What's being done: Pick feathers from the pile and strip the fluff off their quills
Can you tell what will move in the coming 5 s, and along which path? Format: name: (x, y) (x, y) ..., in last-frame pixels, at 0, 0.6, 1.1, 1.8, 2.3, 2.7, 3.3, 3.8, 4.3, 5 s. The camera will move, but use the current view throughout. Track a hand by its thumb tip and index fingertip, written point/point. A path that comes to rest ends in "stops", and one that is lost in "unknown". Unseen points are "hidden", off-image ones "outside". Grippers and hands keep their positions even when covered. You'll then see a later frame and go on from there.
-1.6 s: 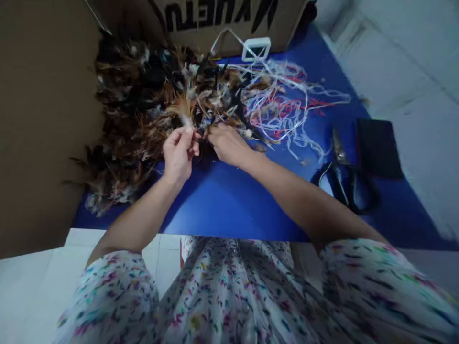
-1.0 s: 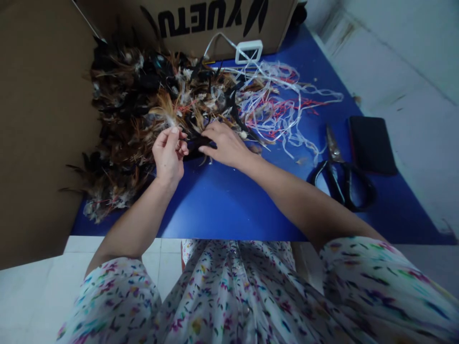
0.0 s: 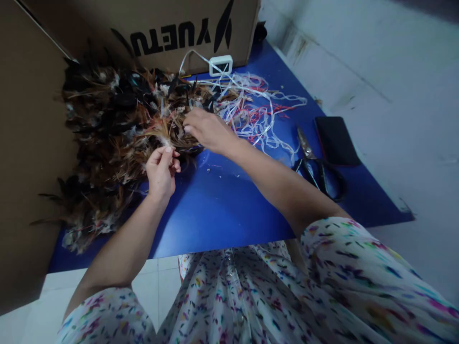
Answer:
small bunch of brown feathers: (163, 137) (187, 144) (191, 146) (193, 147) (195, 148) (196, 149) (213, 165) (221, 175) stops
thin brown feather: hidden (245, 139) (246, 142) (245, 140) (249, 135) (250, 130) (225, 159) (225, 171) hidden hidden
left hand: (174, 144)/(173, 150) (196, 156)/(191, 161) (198, 158)/(193, 162) (200, 159)/(194, 164) (201, 161)/(195, 165) (202, 161)/(197, 166) (212, 173)/(210, 177) (216, 179)/(216, 184) (218, 178)/(216, 185) (220, 180)/(216, 185)
right hand: (187, 126)/(183, 130) (257, 143)/(251, 145) (256, 146)/(254, 149) (253, 143)/(251, 146) (256, 136)/(252, 139) (251, 136)/(253, 129) (215, 163)/(221, 161) (217, 174)/(220, 172) (214, 176)/(219, 171) (216, 177)/(219, 177)

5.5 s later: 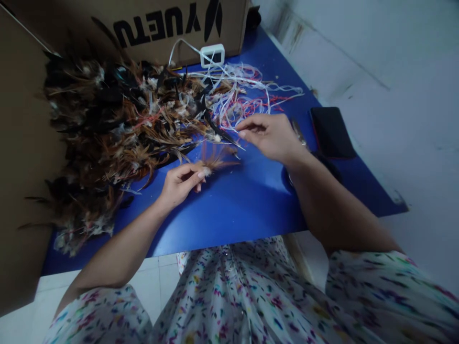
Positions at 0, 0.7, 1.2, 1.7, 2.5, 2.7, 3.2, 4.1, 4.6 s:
small bunch of brown feathers: (211, 164) (195, 154) (193, 155) (195, 156) (201, 159) (201, 160) (202, 161) (215, 169) (214, 167)
short brown feather: (231, 151) (230, 154) (225, 149) (210, 164) (213, 162) (213, 162) (212, 163) hidden hidden
left hand: (206, 173)/(206, 177) (199, 164)/(195, 168) (197, 164)/(194, 168) (201, 166)/(197, 170) (205, 170)/(202, 174) (205, 169)/(203, 175) (206, 170)/(203, 174) (211, 178)/(209, 183) (210, 177)/(208, 182)
right hand: (238, 136)/(236, 135) (239, 155)/(238, 158) (228, 155)/(230, 154) (206, 170)/(211, 162) (203, 166)/(208, 160) (203, 166)/(207, 162) (206, 166)/(205, 165) (219, 143)/(213, 144) (184, 134)/(182, 134)

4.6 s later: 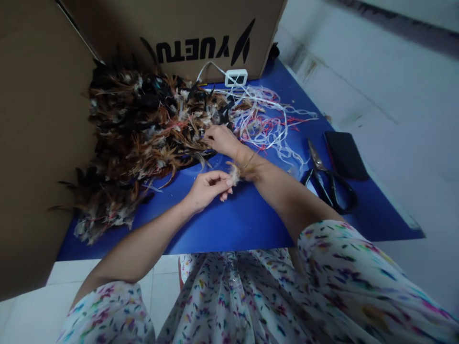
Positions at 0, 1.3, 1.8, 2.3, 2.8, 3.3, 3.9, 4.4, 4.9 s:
small bunch of brown feathers: (240, 172) (235, 167) (225, 159) (211, 150) (212, 149) (215, 153) (224, 162) stops
long narrow brown feather: hidden hidden (228, 138) (239, 151) (237, 191) (231, 188) (262, 168) (258, 170) (257, 173)
left hand: (237, 180)/(231, 186) (232, 175)/(229, 181) (227, 170)/(222, 175) (216, 162)/(210, 166) (218, 162)/(211, 167) (220, 163)/(212, 168) (228, 171)/(223, 176) (231, 175)/(226, 180) (230, 175)/(227, 180)
right hand: (206, 140)/(203, 140) (202, 122)/(200, 123) (226, 137)/(227, 137) (247, 152)/(248, 159) (253, 183)/(246, 177) (247, 179)/(247, 182) (232, 166)/(234, 164) stops

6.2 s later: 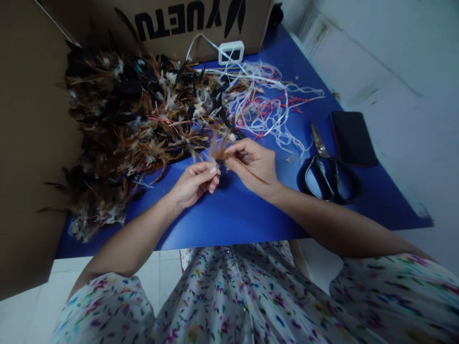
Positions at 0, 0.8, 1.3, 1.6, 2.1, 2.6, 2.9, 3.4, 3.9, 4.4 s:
small bunch of brown feathers: (216, 158) (216, 157) (222, 159) (223, 160) (226, 157) (225, 161) (223, 160) (218, 158) (193, 140) (193, 141)
long narrow brown feather: (246, 169) (233, 158) hidden hidden hidden hidden hidden hidden hidden hidden
left hand: (220, 169)/(217, 175) (218, 167)/(215, 172) (222, 169)/(215, 175) (221, 168)/(217, 175) (222, 169)/(218, 175) (223, 173)/(218, 178) (221, 172)/(216, 178) (215, 165)/(208, 173) (200, 154)/(195, 158) (199, 153)/(197, 154)
right hand: (221, 159)/(225, 156) (218, 164)/(223, 156) (216, 173)/(216, 162) (214, 172)/(219, 166) (215, 165)/(222, 167) (214, 166)/(221, 174) (213, 166)/(218, 174) (213, 171)/(212, 165) (235, 139)/(232, 140) (233, 156)/(231, 156)

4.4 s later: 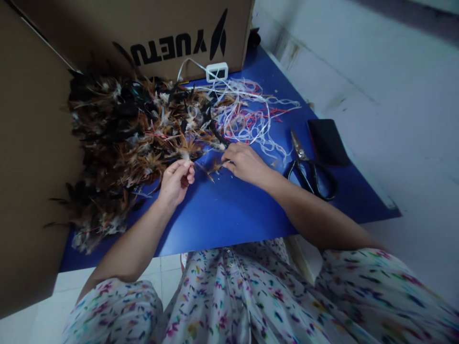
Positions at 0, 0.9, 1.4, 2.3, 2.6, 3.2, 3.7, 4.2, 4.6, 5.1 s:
small bunch of brown feathers: (186, 154) (189, 153) (190, 154) (203, 159) (208, 162) (211, 165) (211, 166) (206, 162) (192, 153) (193, 155)
tan feather with pale fluff: (217, 167) (219, 152) (213, 161) (210, 164) hidden hidden hidden hidden hidden hidden
left hand: (192, 164)/(191, 165) (194, 163)/(193, 165) (196, 165)/(196, 166) (205, 170)/(204, 174) (208, 172)/(206, 177) (209, 176)/(206, 182) (210, 177)/(206, 184) (207, 172)/(205, 176) (198, 163)/(196, 166) (198, 163)/(197, 167)
right hand: (224, 164)/(223, 164) (232, 151)/(225, 151) (215, 168)/(212, 168) (215, 167)/(211, 170) (215, 169)/(211, 170) (211, 176)/(215, 176) (211, 183)/(212, 183) (219, 163)/(212, 164) (213, 170)/(214, 171) (211, 176)/(214, 177)

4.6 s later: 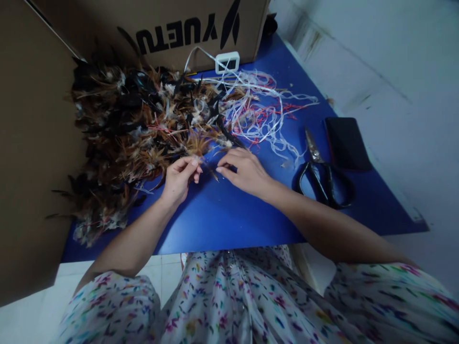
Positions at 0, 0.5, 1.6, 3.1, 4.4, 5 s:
small bunch of brown feathers: (196, 150) (197, 152) (189, 148) (200, 155) (209, 164) (210, 164)
slender dark brown feather: (212, 173) (207, 177) (216, 153) (217, 161) (215, 167) (216, 166)
left hand: (202, 161)/(200, 164) (202, 161)/(200, 164) (197, 161)/(196, 161) (208, 168)/(207, 172) (215, 176)/(214, 179) (215, 176)/(214, 180)
right hand: (218, 168)/(219, 170) (215, 175)/(218, 176) (219, 159)/(225, 164) (215, 167)/(221, 159) (216, 168)/(216, 167) (216, 170)/(217, 166)

